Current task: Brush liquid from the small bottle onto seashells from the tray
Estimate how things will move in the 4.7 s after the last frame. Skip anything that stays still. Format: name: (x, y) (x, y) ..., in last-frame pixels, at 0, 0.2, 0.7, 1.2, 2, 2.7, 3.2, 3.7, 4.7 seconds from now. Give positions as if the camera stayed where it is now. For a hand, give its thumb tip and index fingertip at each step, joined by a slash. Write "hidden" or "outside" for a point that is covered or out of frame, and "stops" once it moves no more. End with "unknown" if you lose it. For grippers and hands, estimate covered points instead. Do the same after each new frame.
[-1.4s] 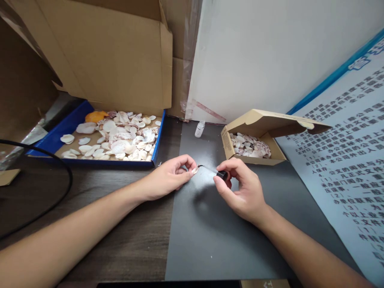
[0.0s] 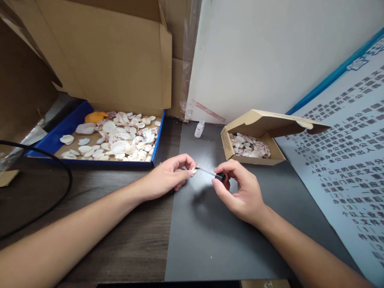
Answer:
left hand: (198, 172)/(193, 172) (198, 173)/(193, 173) (197, 172)/(192, 172) (196, 171)/(192, 170) (195, 172)/(192, 170) (193, 174)/(191, 170) stops

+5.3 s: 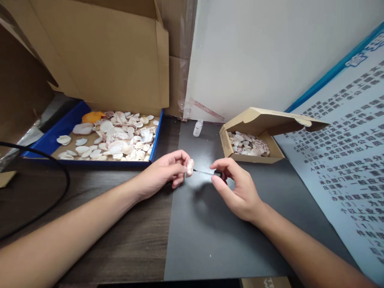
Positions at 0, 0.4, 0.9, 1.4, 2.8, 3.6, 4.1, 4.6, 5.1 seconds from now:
black-capped applicator brush: (215, 174) (215, 174) (213, 175) (214, 176) (213, 178) (211, 178) stops
right hand: (213, 178)/(211, 172) (214, 177)/(211, 173) (212, 178)/(210, 173) (212, 179)/(210, 174) (210, 182)/(209, 178) (210, 181)/(210, 182) (209, 183)/(209, 184) stops

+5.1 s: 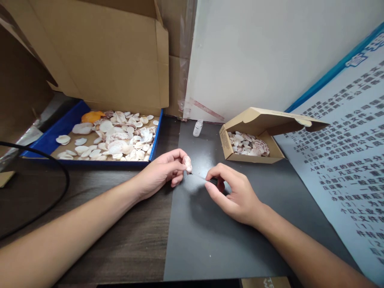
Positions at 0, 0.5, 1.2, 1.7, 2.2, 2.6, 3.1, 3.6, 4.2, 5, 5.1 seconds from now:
black-capped applicator brush: (210, 181) (210, 182) (210, 182) (212, 179) (211, 179) (211, 178) (210, 178) (214, 177) (217, 174) (216, 175) (213, 181)
left hand: (190, 168)/(186, 165) (190, 168)/(186, 165) (189, 167)/(186, 164) (189, 167)/(186, 165) (188, 168)/(185, 164) (186, 169)/(185, 165) (187, 171)/(185, 166) (191, 171)/(189, 169) (197, 168)/(195, 169) stops
right hand: (208, 184)/(208, 185) (208, 185)/(208, 185) (207, 186)/(207, 186) (210, 182)/(210, 185) (209, 182)/(208, 181) (208, 183)/(206, 178) (208, 183)/(208, 177) (210, 181)/(211, 177) (212, 178)/(212, 178) (213, 179)/(212, 181) (210, 184)/(209, 184)

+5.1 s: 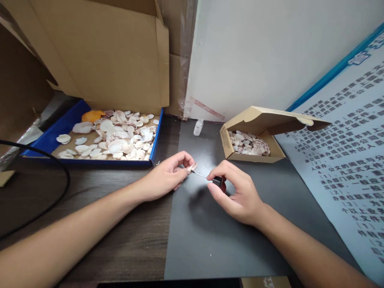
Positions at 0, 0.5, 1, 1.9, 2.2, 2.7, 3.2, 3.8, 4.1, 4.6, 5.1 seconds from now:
right hand: (210, 183)/(209, 184) (212, 180)/(210, 178) (212, 180)/(211, 178) (210, 182)/(209, 181) (210, 181)/(209, 177) stops

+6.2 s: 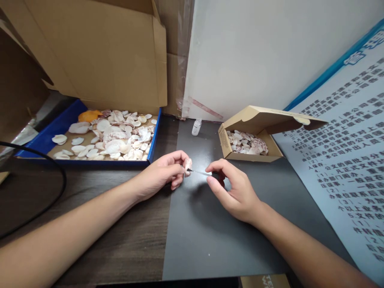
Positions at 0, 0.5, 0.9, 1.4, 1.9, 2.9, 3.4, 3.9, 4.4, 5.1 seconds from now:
left hand: (188, 172)/(188, 167) (188, 174)/(187, 167) (188, 173)/(187, 168) (189, 172)/(188, 168) (189, 172)/(188, 168) (192, 171)/(190, 168) (195, 169)/(190, 170) (197, 169)/(192, 171) (197, 170)/(194, 170) (199, 172)/(195, 171)
right hand: (209, 179)/(207, 176) (208, 180)/(207, 175) (208, 180)/(209, 175) (208, 181)/(208, 176) (210, 180)/(207, 175) (211, 180)/(211, 173) (209, 179)/(211, 177) (211, 178)/(213, 177) (209, 183)/(210, 182) (208, 183)/(208, 184)

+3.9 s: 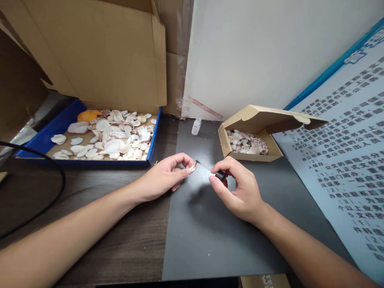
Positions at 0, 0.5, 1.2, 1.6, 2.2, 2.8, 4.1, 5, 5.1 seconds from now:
black-capped applicator brush: (217, 174) (213, 178) (212, 180) (215, 175) (216, 173) (216, 175) (213, 174) stops
left hand: (197, 169)/(192, 171) (197, 170)/(193, 170) (198, 172)/(194, 171) (196, 169)/(192, 170) (196, 169)/(190, 170) (193, 170)/(190, 169) (187, 169)/(188, 163) (186, 171)/(191, 161) (187, 172)/(191, 162)
right hand: (211, 178)/(213, 177) (209, 183)/(210, 182) (207, 182)/(208, 184) (210, 180)/(212, 177) (211, 178)/(213, 174) (211, 179)/(210, 175) stops

